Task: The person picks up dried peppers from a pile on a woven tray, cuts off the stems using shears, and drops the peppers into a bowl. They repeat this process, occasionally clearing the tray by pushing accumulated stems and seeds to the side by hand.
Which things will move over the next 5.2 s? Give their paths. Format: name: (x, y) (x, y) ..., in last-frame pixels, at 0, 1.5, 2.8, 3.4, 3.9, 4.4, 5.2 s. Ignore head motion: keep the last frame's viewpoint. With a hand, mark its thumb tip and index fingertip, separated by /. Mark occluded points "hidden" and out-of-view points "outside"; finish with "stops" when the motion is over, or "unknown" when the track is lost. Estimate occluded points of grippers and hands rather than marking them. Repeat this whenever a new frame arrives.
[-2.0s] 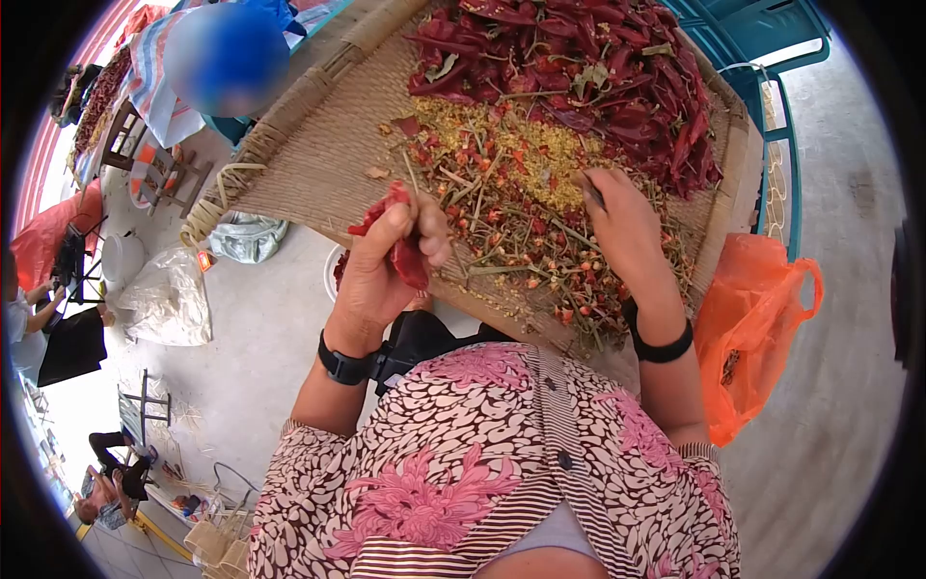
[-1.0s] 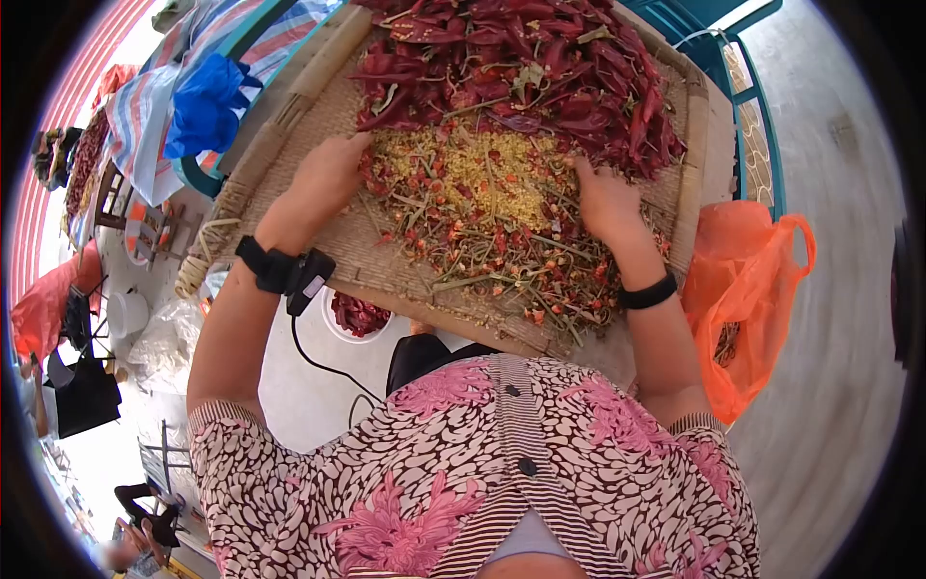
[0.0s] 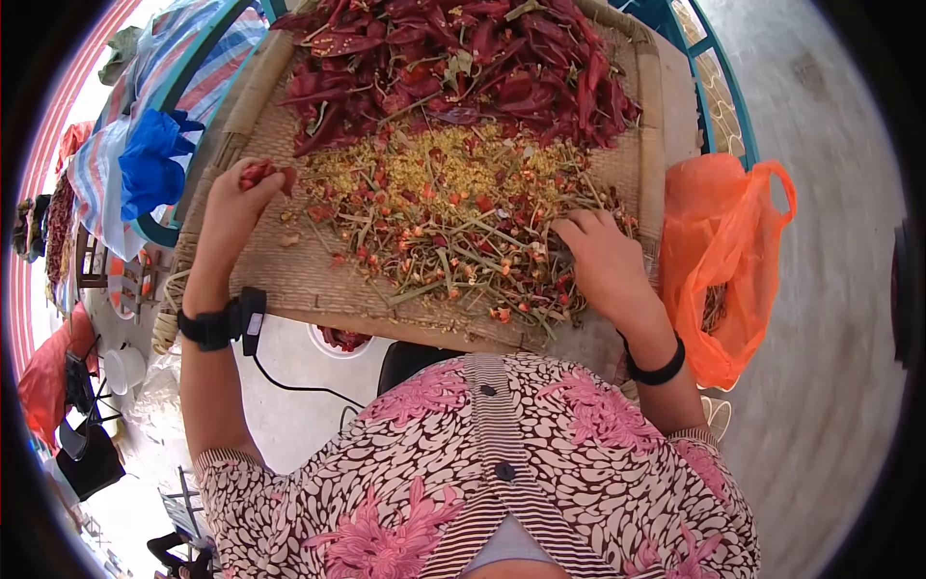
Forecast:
blue-handled shears: hidden (617, 181) (533, 236) (486, 226) (520, 216) (539, 240) hidden
handful of dried red peppers: (263, 177) (329, 275) (347, 266) (349, 270) (367, 269) (385, 266) (305, 313)
left hand: (278, 177)/(274, 179) (342, 252)/(351, 238) (353, 249)/(356, 232) (355, 250)/(359, 233) (385, 251)/(394, 231) (406, 244)/(411, 236) (315, 300)/(322, 287)
right hand: (585, 252)/(562, 225) (611, 186)/(610, 171) (555, 241)/(538, 225) (489, 236)/(484, 220) (476, 225)/(483, 235) (511, 244)/(514, 231) (599, 145)/(614, 136)

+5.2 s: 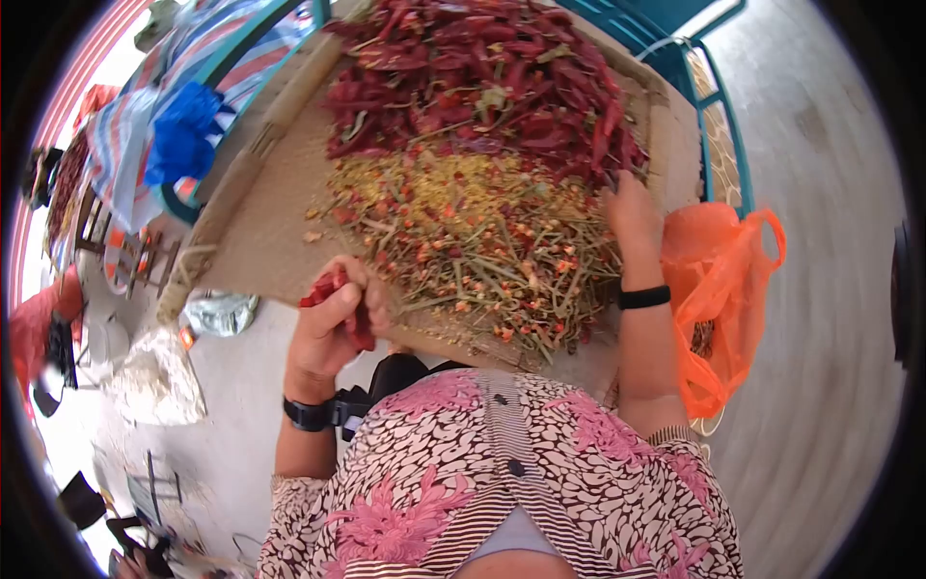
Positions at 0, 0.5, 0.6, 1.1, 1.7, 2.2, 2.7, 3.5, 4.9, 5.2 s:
blue-handled shears: hidden hidden hidden hidden (586, 250) (560, 289) (535, 264) (547, 301) (523, 321) (531, 332)
handful of dried red peppers: (336, 300) (299, 342) hidden hidden hidden hidden hidden hidden hidden hidden
dried red pepper: hidden hidden hidden hidden (504, 223) (497, 244) (487, 267) (489, 308) (483, 307) (480, 271)
left hand: (350, 288)/(354, 278) (311, 344)/(308, 340) (319, 343)/(311, 338) (301, 343)/(310, 345) (480, 226)/(509, 238) (499, 264)/(505, 232) (498, 276)/(497, 258) (510, 325)/(523, 307) (484, 314)/(487, 312) (463, 257)/(470, 260)
right hand: (608, 187)/(621, 180) (605, 188)/(617, 181) (607, 193)/(617, 179) (619, 195)/(627, 186) (548, 241)/(553, 231) (522, 226)/(518, 211) (498, 259)/(509, 233) (527, 255)/(510, 237) (514, 263)/(511, 281) (496, 316)/(506, 311)

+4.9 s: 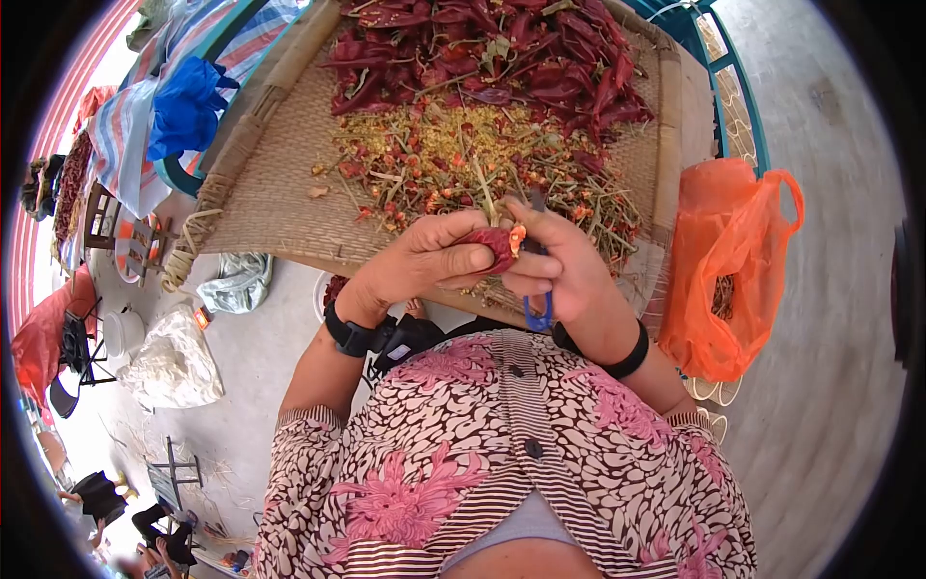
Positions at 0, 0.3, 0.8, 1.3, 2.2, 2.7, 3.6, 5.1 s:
blue-handled shears: (537, 263) (546, 270) (643, 175) (615, 157) (574, 205) (573, 194) (579, 215) (558, 183)
dried red pepper: (493, 248) (489, 210) (427, 188) (417, 204) (495, 211) (483, 195) (463, 216) hidden
dried red pepper: (584, 161) (584, 161) (584, 161) (601, 152) (509, 175) (508, 178) (495, 199) hidden
left hand: (494, 254)/(498, 255) (471, 199)/(479, 204) (462, 196)/(450, 185) (453, 204)/(438, 193) (507, 218)/(516, 169) (510, 200)/(515, 190) (499, 224)/(508, 211) (515, 151)/(509, 119)
right hand: (525, 201)/(523, 220) (507, 253)/(518, 248) (635, 178)/(646, 170) (608, 165)/(614, 150) (535, 185)/(534, 185) (528, 177)/(536, 174) (553, 168)/(544, 183) (531, 180)/(555, 171)

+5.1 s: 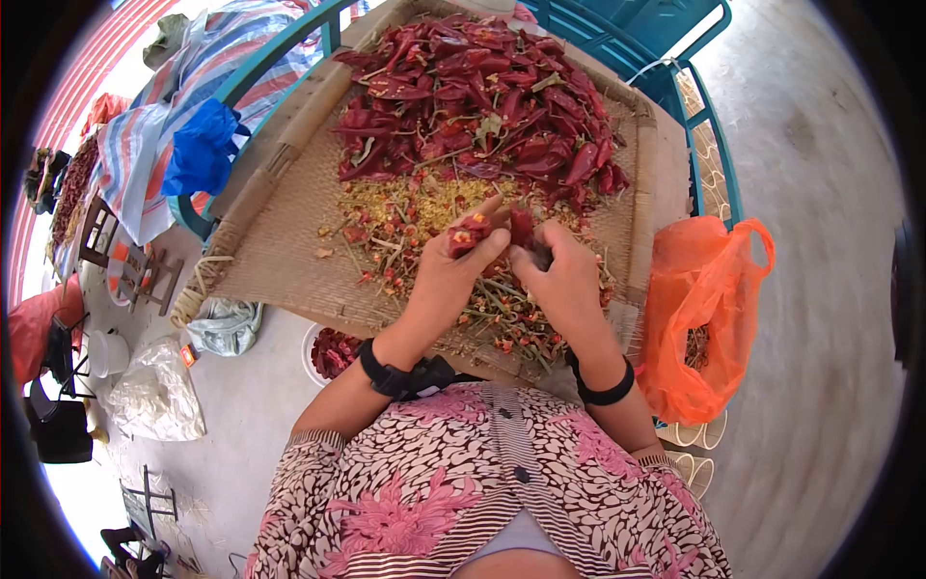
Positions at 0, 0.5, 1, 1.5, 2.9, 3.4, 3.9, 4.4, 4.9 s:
blue-handled shears: (540, 256) (539, 255) (529, 275) (526, 316) (562, 262) (542, 287) (525, 319) (519, 289) (554, 266)
bunch of dried red peppers: (467, 234) (461, 251) (459, 274) (468, 303) (477, 252) (477, 269) (465, 288) (462, 276) (453, 276)
dried red pepper: (521, 226) (483, 279) (485, 271) (494, 309) hidden hidden hidden hidden hidden
left hand: (504, 231)/(499, 200) (487, 252)/(494, 239) (482, 276)/(486, 271) (484, 313)/(492, 300) (503, 268)/(498, 252) (513, 284)/(500, 281) (493, 309)/(487, 298) (489, 299)/(489, 293) (481, 298)/(477, 286)
right hand: (516, 254)/(538, 245) (506, 249)/(510, 226) (501, 248)/(507, 256) (530, 239)/(525, 248) (528, 255)/(529, 247) (512, 261)/(519, 254) (515, 267)/(513, 273) (493, 277)/(499, 268) (525, 245)/(530, 249)

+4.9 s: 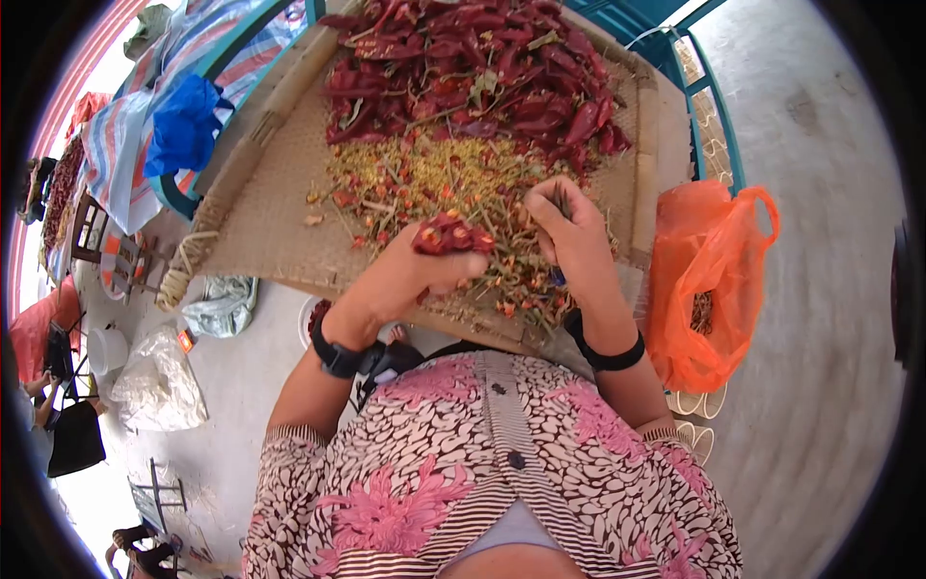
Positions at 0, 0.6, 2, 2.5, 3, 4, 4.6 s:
blue-handled shears: (558, 224) hidden (543, 206) (577, 222) (573, 223) (563, 223) (550, 229)
bunch of dried red peppers: (450, 236) (445, 250) (468, 216) (451, 225) (437, 236) (447, 198) (439, 208)
dried red pepper: hidden hidden (560, 164) (560, 164) (559, 162) (499, 215) (489, 242)
left hand: (481, 259)/(476, 247) (482, 265)/(475, 262) (498, 234)/(496, 227) (488, 249)/(482, 231) (467, 248)/(467, 247) (477, 212)/(477, 195) (473, 219)/(477, 199)
right hand: (527, 202)/(532, 207) (584, 124)/(596, 133) (509, 195)/(517, 213) (554, 185)/(555, 202) (565, 170)/(570, 155) (534, 197)/(529, 179) (507, 215)/(503, 201)

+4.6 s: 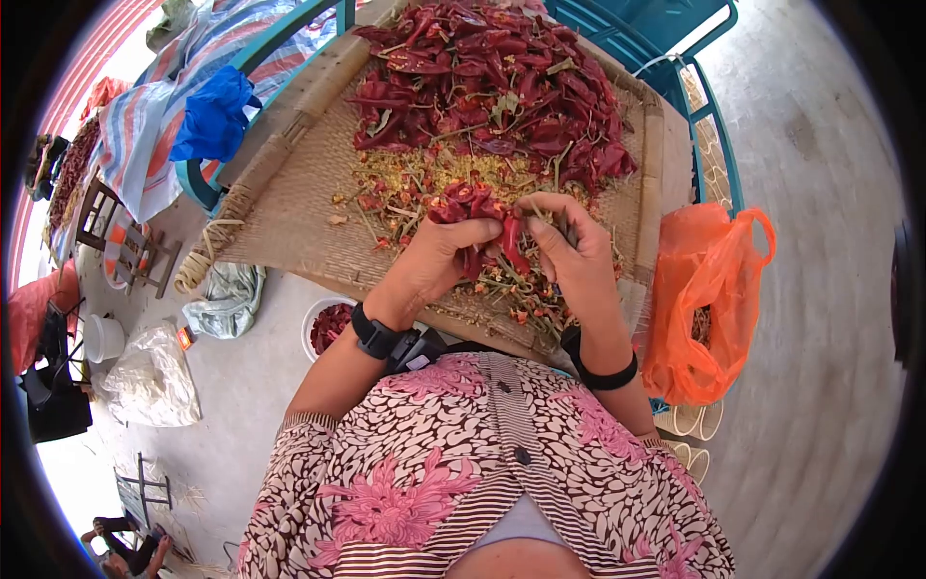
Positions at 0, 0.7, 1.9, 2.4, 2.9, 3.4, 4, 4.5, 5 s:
blue-handled shears: (567, 234) (564, 259) hidden hidden hidden (547, 173) (556, 233) (548, 234) (542, 260)
bunch of dried red peppers: (467, 211) (480, 247) (297, 346) hidden hidden hidden hidden hidden hidden
dried red pepper: (514, 243) (518, 278) hidden hidden hidden hidden hidden hidden hidden
dried red pepper: hidden hidden hidden hidden hidden (505, 188) (497, 232) (501, 243) (497, 255)
left hand: (499, 223)/(502, 205) (510, 262)/(506, 243) (311, 349)/(303, 337) (300, 344)/(297, 336) (435, 323)/(439, 301) (473, 280)/(478, 254) (510, 248)/(503, 205) (523, 248)/(521, 251) (517, 264)/(514, 257)
right hand: (530, 221)/(526, 208) (527, 248)/(528, 235) (570, 207)/(563, 189) (581, 197)/(575, 185) (545, 156)/(548, 149) (542, 181)/(548, 168) (517, 233)/(527, 219) (518, 223)/(523, 225) (525, 219)/(522, 227)

